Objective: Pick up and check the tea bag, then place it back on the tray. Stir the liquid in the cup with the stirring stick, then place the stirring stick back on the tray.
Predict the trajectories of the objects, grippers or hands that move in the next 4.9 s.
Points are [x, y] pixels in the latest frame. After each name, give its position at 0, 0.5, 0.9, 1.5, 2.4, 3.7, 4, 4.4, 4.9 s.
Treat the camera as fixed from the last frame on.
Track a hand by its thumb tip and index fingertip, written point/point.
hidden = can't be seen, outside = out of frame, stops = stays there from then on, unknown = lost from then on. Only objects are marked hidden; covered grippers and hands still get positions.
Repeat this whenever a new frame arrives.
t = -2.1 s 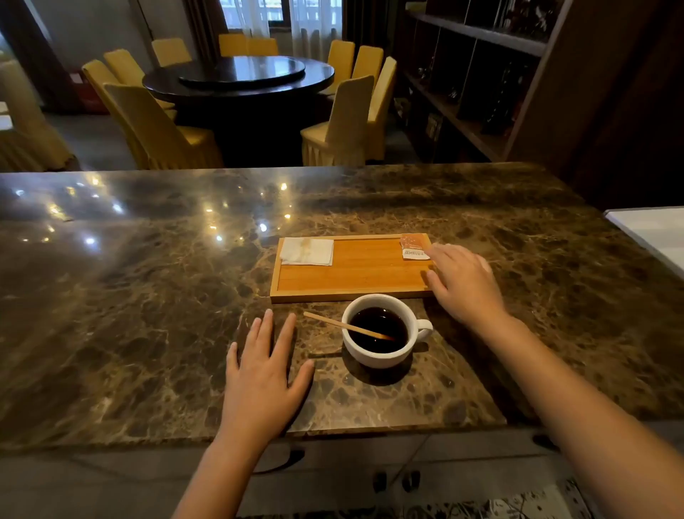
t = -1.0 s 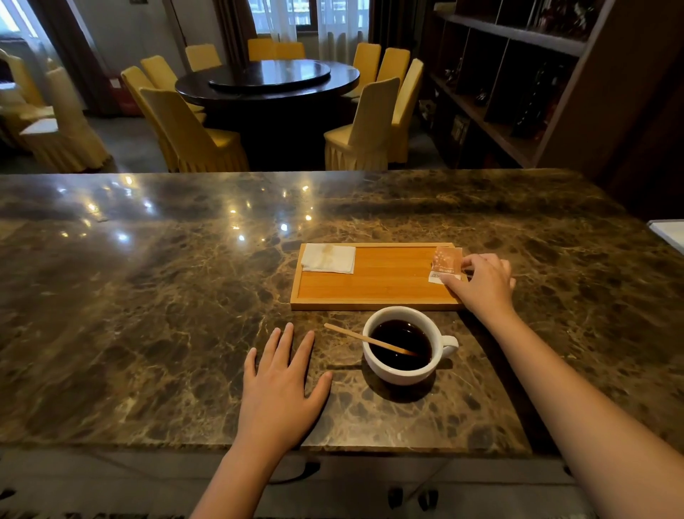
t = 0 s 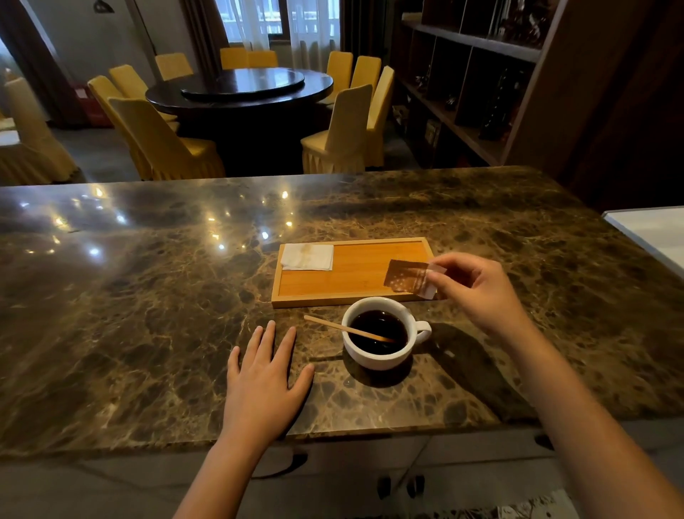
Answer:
orange and white tea bag packet: [411, 278] [401, 287] [428, 253] [419, 255] [408, 256] stops
wooden stirring stick: [348, 329] [348, 329] [348, 329] [348, 329] hidden [413, 305] [414, 325] [415, 316] [396, 324]
right hand: [425, 275]/[419, 269] [418, 281]/[411, 275] [437, 264]/[438, 261] [429, 262]/[429, 260] [410, 265]/[400, 251] [414, 295]/[415, 295] [422, 315]/[415, 316] [429, 314]/[419, 313] [413, 322]/[400, 319]

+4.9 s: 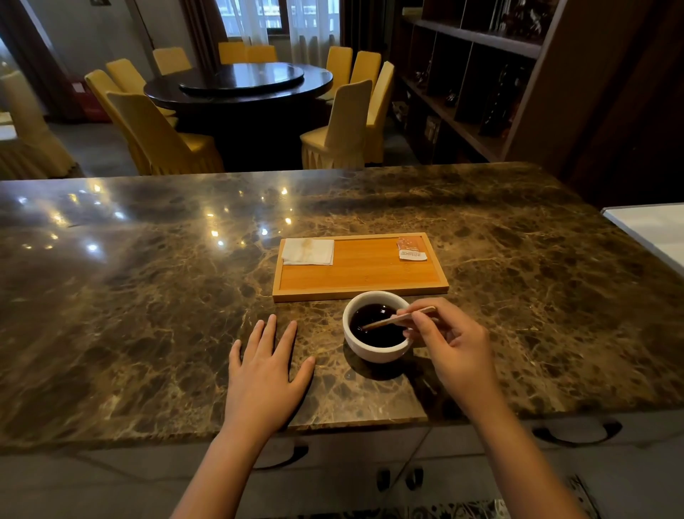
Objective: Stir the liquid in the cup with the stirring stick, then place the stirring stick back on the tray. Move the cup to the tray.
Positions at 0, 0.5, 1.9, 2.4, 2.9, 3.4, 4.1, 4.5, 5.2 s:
wooden stirring stick: [397, 318] [414, 331] [414, 328] [439, 304] [447, 274] [330, 264] [307, 261] [309, 272] [309, 272]
right hand: [414, 315]/[401, 312] [426, 320]/[414, 326] [421, 322]/[408, 324] [462, 284]/[451, 279] [471, 252]/[458, 241] [338, 246]/[326, 236] [316, 283]/[302, 275] [321, 277]/[314, 266] [416, 319]/[408, 323]

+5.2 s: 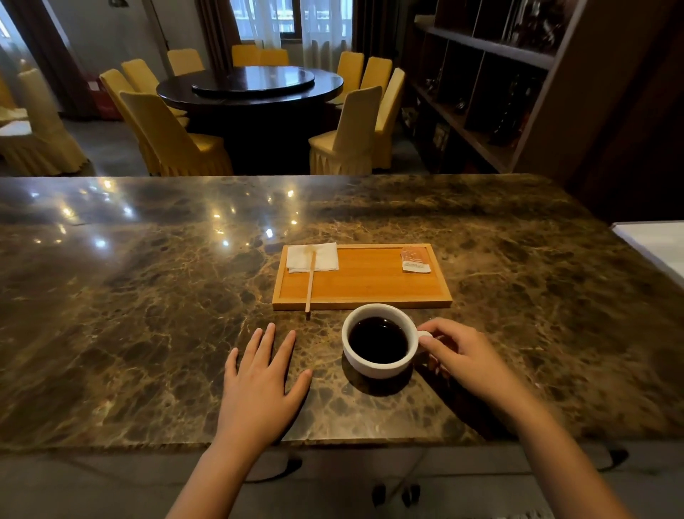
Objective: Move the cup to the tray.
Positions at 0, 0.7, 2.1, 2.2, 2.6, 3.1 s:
white ceramic cup: [379, 340] [385, 331] [376, 268] [376, 267] [374, 261] [370, 255]
right hand: [418, 335]/[409, 338] [423, 323]/[419, 343] [410, 264]/[404, 270] [411, 260]/[404, 267] [407, 251]/[403, 255] [403, 245]/[399, 249]

